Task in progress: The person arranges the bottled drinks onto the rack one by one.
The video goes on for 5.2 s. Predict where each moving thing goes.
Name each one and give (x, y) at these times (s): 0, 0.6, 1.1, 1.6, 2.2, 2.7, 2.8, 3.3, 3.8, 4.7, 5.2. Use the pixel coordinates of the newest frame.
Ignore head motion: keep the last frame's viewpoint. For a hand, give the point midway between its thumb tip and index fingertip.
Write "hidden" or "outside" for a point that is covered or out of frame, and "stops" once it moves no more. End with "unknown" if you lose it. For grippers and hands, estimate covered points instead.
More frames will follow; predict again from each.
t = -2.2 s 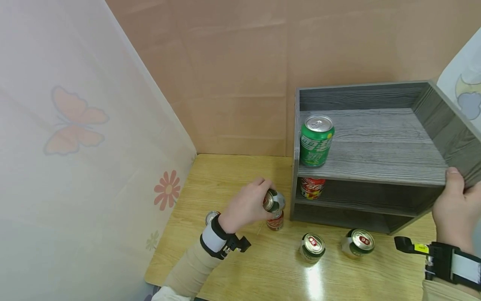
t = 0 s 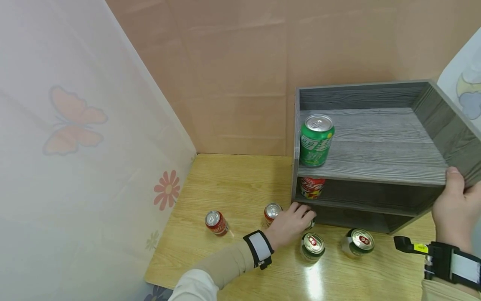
small dark green can with gold top: (310, 223) hidden hidden hidden hidden hidden hidden hidden hidden hidden (304, 211)
left hand: (316, 220) (320, 219) (322, 213) (321, 212) (321, 214) (321, 217) (321, 217) (321, 218) (321, 217) (315, 225) (295, 204)

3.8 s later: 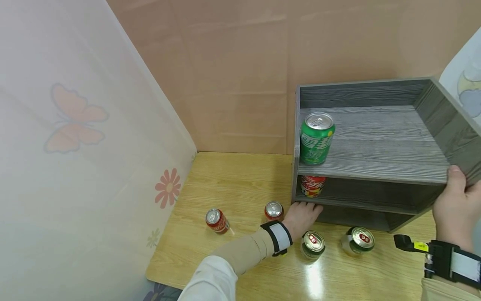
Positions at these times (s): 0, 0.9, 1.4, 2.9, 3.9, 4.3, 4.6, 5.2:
red Coca-Cola can: (274, 212) (274, 212) (274, 212) (275, 214) (276, 212) (280, 211) (281, 213) (296, 219)
left hand: (321, 215) (315, 223) (295, 203) (285, 216) (285, 214) (288, 214) (289, 216) (305, 222)

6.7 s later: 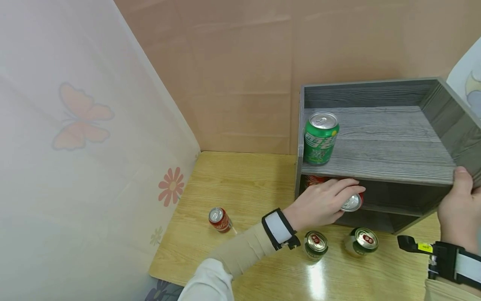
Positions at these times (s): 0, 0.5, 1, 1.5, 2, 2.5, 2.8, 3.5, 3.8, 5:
red Coca-Cola can: (352, 198) (352, 197) (354, 195) (353, 189) (350, 185) (347, 184) (346, 184) (341, 183) stops
left hand: (360, 201) (361, 195) (362, 191) (361, 189) (357, 179) (360, 176) (360, 177) (358, 186) (356, 197) (262, 159)

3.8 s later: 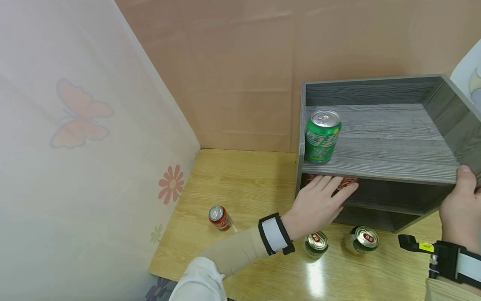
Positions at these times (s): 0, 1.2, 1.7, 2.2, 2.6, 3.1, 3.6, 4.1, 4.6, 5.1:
red Coca-Cola can: (221, 218) (221, 218) (221, 218) (221, 218) (224, 221) (223, 220) (224, 221) (231, 210) (241, 204) (255, 202)
left hand: (357, 196) (263, 158) (238, 178) (229, 203) (230, 217) (230, 221) (226, 219) (234, 210) (245, 203) (260, 199)
right hand: (478, 169) outside outside outside outside outside outside outside outside outside

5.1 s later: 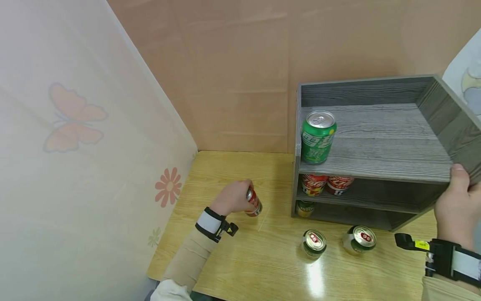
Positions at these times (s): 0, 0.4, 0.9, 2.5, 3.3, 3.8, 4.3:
red Coca-Cola can: (253, 203) (264, 204) (280, 207) (353, 209) (376, 204) (379, 194) (387, 191)
left hand: (257, 201) (269, 203) (286, 210) (360, 214) (393, 204) (394, 198) (398, 186)
right hand: outside outside outside outside (478, 164) (474, 167) unknown

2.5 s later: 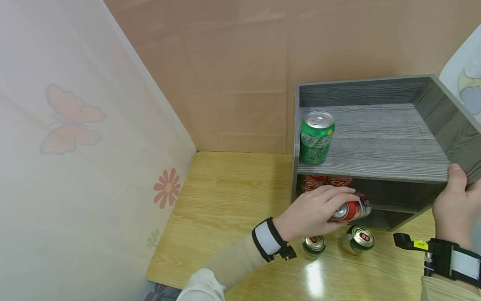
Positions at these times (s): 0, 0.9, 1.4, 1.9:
red Coca-Cola can: (352, 209) (374, 204) (378, 194) (386, 191)
left hand: (359, 214) (391, 204) (393, 198) (396, 186)

